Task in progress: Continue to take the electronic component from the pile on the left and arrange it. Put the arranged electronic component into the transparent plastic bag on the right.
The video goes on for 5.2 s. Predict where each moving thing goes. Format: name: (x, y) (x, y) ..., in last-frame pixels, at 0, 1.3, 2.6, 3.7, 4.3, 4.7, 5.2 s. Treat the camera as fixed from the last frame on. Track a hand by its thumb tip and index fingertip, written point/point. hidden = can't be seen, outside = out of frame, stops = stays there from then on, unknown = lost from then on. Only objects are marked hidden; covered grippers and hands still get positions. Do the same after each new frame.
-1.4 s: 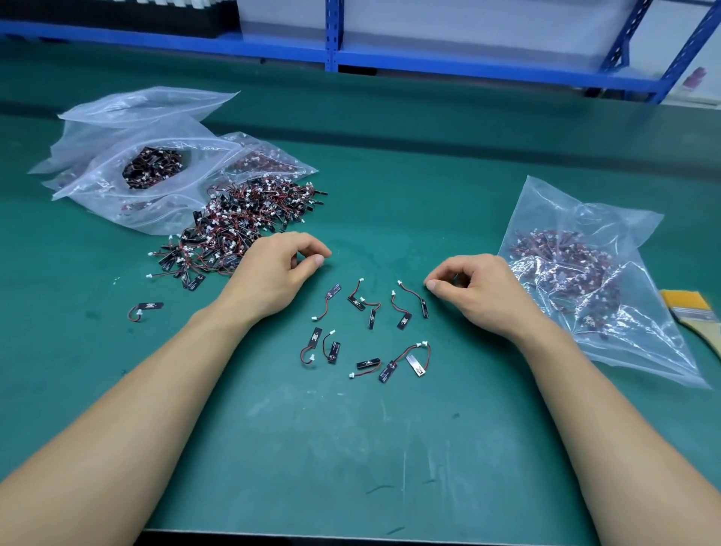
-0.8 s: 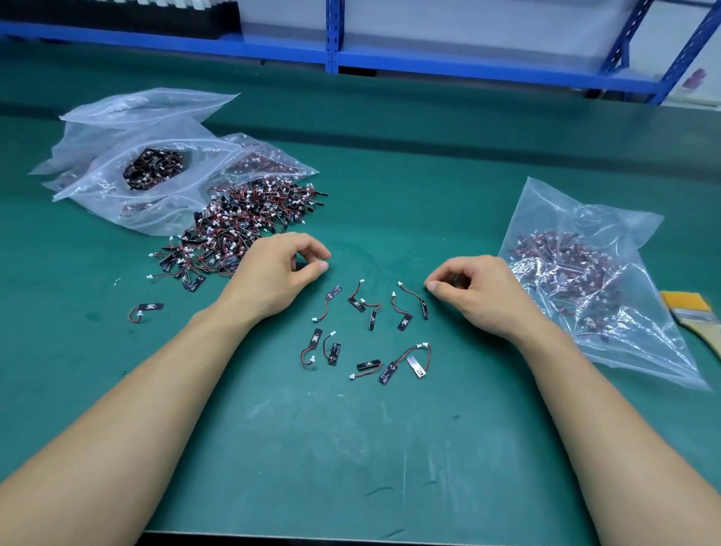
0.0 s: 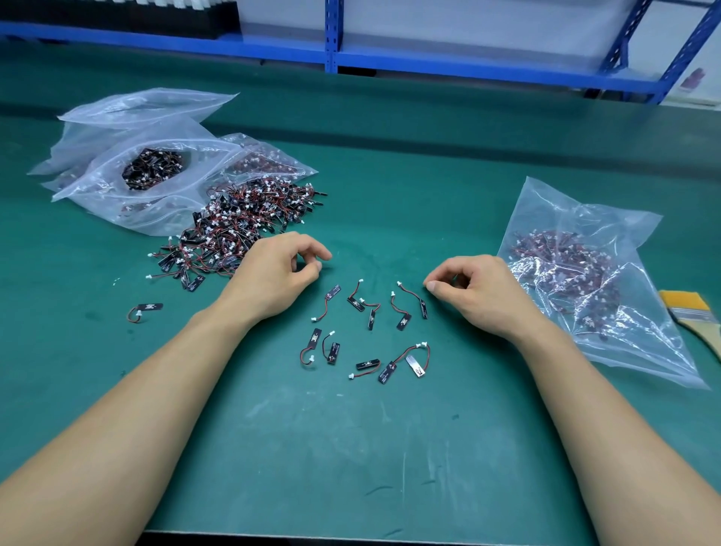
clear plastic bag of components: (580, 281) (580, 281) (586, 272) (571, 260) (560, 269) (558, 266) (563, 277)
handful of small wired circuit boards: (367, 329) (367, 329) (389, 336) (398, 325) (381, 297) (453, 289) (458, 301)
left hand: (315, 264)/(327, 258) (317, 266)/(329, 262) (380, 395)/(407, 285) (425, 356)/(429, 313) (399, 305)/(393, 303) (478, 294)/(471, 304) (485, 298)/(473, 288)
right hand: (430, 284)/(428, 291) (430, 284)/(428, 292) (503, 329)/(472, 301) (474, 286)/(478, 290) (465, 278)/(468, 265) (468, 267)/(458, 259) (480, 251)/(474, 246)

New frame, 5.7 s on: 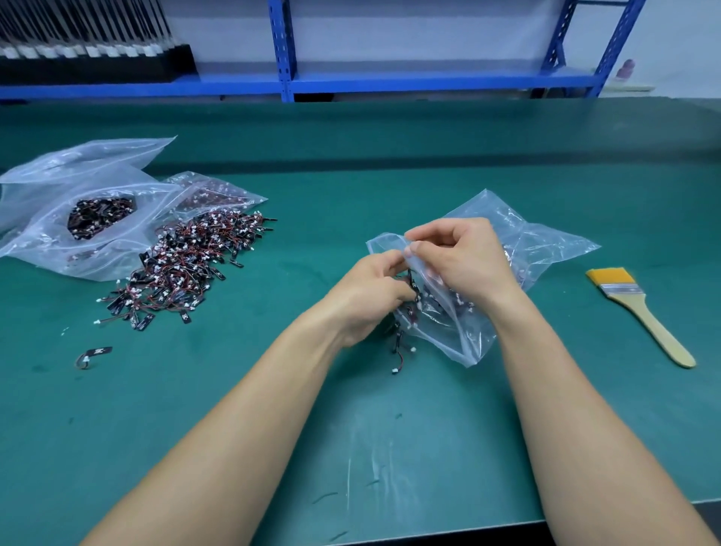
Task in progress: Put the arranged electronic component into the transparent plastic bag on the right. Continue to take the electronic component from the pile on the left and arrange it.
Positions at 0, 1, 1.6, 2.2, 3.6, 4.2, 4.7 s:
handful of small wired circuit boards: (403, 315) (410, 315) (423, 302) (434, 309) hidden hidden hidden
tangled clump of wired components: hidden hidden hidden hidden (250, 236) (312, 284) (296, 274)
left hand: (407, 301)/(435, 265) (396, 337)/(395, 337) (405, 291)/(405, 292) (416, 320)/(415, 324) (296, 274)/(284, 253) (301, 298)/(313, 283) (293, 287)/(295, 259)
right hand: (413, 248)/(407, 240) (411, 256)/(404, 249) (411, 251)/(404, 244) (413, 249)/(406, 242) (379, 275)/(389, 276) (389, 287)/(402, 284) (323, 310)/(322, 293)

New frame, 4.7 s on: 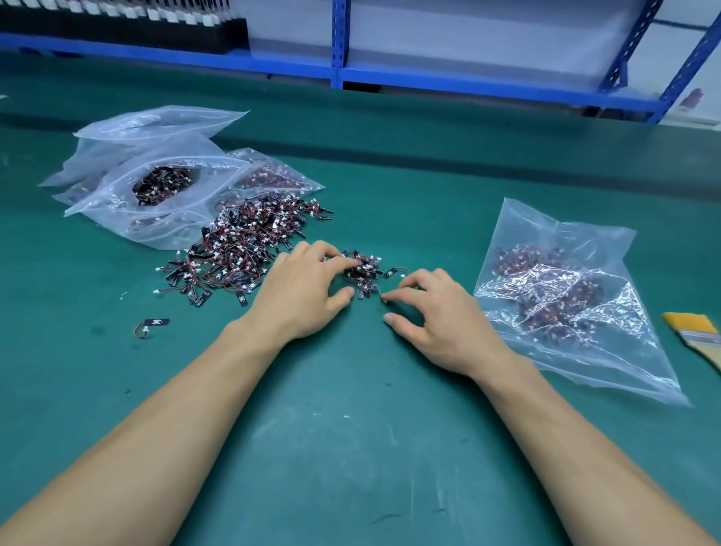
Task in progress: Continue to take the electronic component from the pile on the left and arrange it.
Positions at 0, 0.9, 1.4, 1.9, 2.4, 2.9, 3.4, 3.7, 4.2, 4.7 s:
tangled clump of wired components: (363, 272) (338, 255) (329, 251) stops
small black board with red wire: hidden hidden (402, 336) (381, 328) (383, 336) (374, 317) (382, 330) (381, 328) (379, 324) (372, 323)
small black board with red wire: hidden hidden hidden (384, 309) (382, 312) (385, 311) (387, 309) (389, 307) (412, 305) (411, 309)
small black board with red wire: (391, 272) (391, 272) (409, 286) (428, 300) hidden hidden hidden hidden hidden hidden
left hand: (354, 285)/(357, 256) (340, 283)/(354, 275) (386, 330)/(400, 325) (374, 328)/(379, 321) (373, 329)/(381, 327) (367, 321)/(363, 315) (374, 326)/(383, 317) (377, 327)/(380, 321) (378, 330)/(379, 322) (358, 318)/(379, 317)
right hand: (385, 314)/(383, 295) (393, 331)/(399, 329) (423, 306)/(386, 269) (429, 307)/(416, 286) (408, 315)/(378, 305) (418, 304)/(407, 297) (389, 318)/(381, 302) (393, 307)/(389, 308) (415, 298)/(413, 286) (377, 321)/(381, 320)

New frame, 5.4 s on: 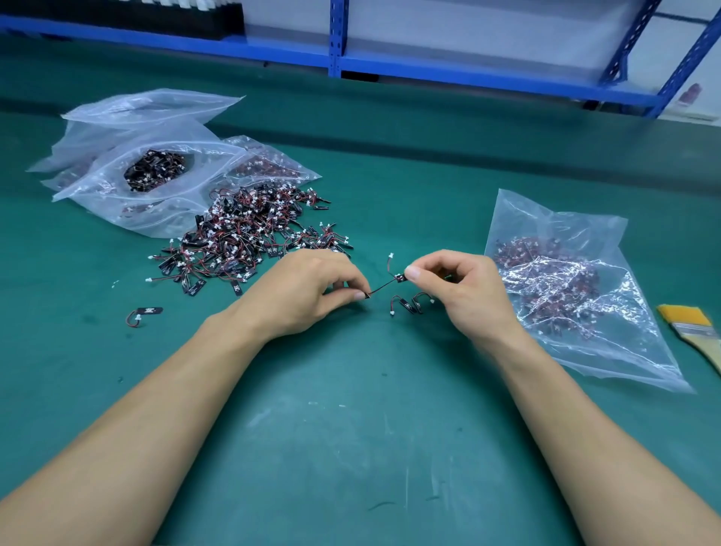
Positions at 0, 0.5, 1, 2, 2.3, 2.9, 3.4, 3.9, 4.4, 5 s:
tangled clump of wired components: (319, 239) (319, 239) (319, 239) (319, 239) (319, 239) (319, 239) (319, 239) (319, 239) (319, 239) (351, 241)
small black board with red wire: (370, 294) (375, 300) (366, 280) (352, 300) stops
small black board with red wire: (400, 277) (393, 284) (399, 279) (382, 318) stops
small black board with red wire: (418, 303) (418, 303) (418, 303) (428, 303) (427, 307) (426, 316) (427, 316) (431, 313) stops
small black board with red wire: hidden hidden hidden hidden (323, 257) (328, 283) (333, 308) stops
left hand: (361, 295)/(364, 293) (369, 300)/(375, 297) (357, 281)/(364, 277) (312, 270)/(329, 251) (323, 261)/(327, 242) (339, 308)/(354, 289) (330, 279)/(343, 272) (373, 322)/(382, 326) (331, 262)/(339, 247) (349, 244)/(352, 239)
right hand: (404, 269)/(409, 276) (395, 276)/(403, 265) (403, 276)/(410, 272) (416, 308)/(411, 298) (412, 314)/(426, 311) (431, 291)/(429, 302) (418, 323)/(428, 311) (434, 302)/(423, 301) (436, 289)/(427, 283) (429, 284)/(425, 283)

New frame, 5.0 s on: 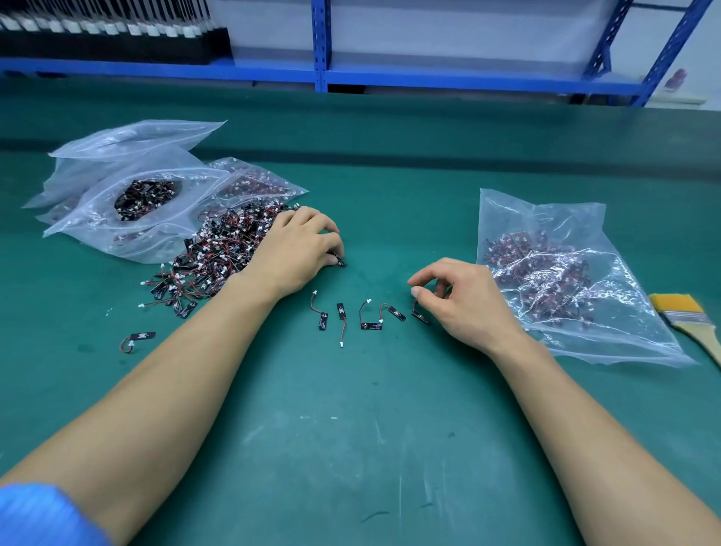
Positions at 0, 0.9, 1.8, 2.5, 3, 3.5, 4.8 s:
tangled clump of wired components: (333, 254) (312, 315) (307, 349) (301, 346) (276, 322) (281, 319) (296, 335)
tangled pair of wired boards: hidden hidden hidden (343, 355) (332, 377) (328, 389) (328, 389)
left hand: (337, 256)/(339, 251) (324, 302)/(327, 306) (332, 327)/(344, 324) (332, 320)/(339, 321) (306, 286)/(308, 301) (308, 276)/(311, 295) (333, 276)/(315, 319)
right hand: (416, 290)/(412, 289) (418, 289)/(413, 289) (373, 311)/(377, 314) (352, 360)/(363, 366) (339, 388)/(360, 390) (345, 349)/(355, 357) (382, 322)/(393, 337)

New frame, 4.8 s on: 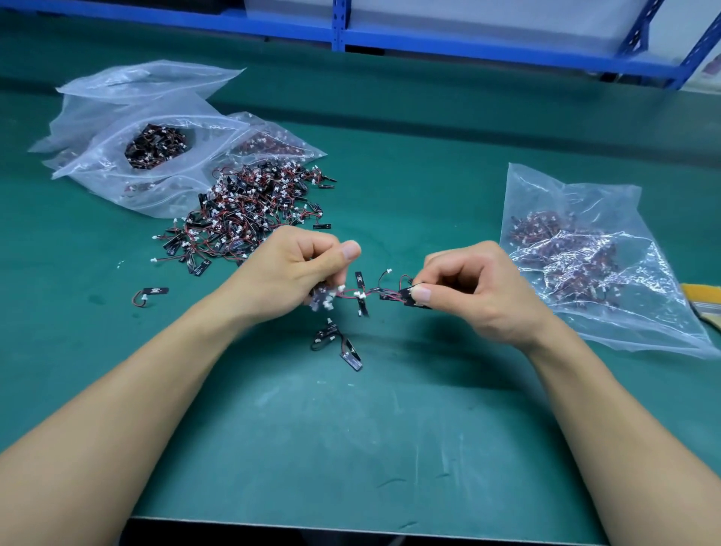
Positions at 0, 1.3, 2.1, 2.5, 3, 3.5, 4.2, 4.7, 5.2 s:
tangled clump of wired components: (324, 296) (285, 232) (288, 238) hidden hidden hidden hidden hidden hidden
small bunch of red-wired boards: (402, 296) (424, 305) (427, 301) (427, 299) (426, 298) (435, 285) (421, 307) (420, 309) (420, 315)
linked pair of wired boards: hidden (388, 307) (392, 304) (392, 302) (389, 307) (352, 273) (342, 294) (337, 292) (298, 225)
left hand: (361, 239)/(339, 283) (292, 188)/(283, 225) (293, 195)/(290, 231) (335, 221)/(338, 219) (389, 285)/(393, 277) (339, 229)/(342, 225) (341, 257)/(333, 252) (343, 292)/(336, 290) (295, 214)/(285, 222)
right hand: (409, 291)/(421, 306) (426, 298)/(437, 313) (427, 291)/(437, 308) (428, 290)/(441, 308) (427, 291)/(438, 305) (439, 281)/(448, 299) (424, 300)/(433, 316) (423, 303)/(435, 318) (421, 308)/(435, 323)

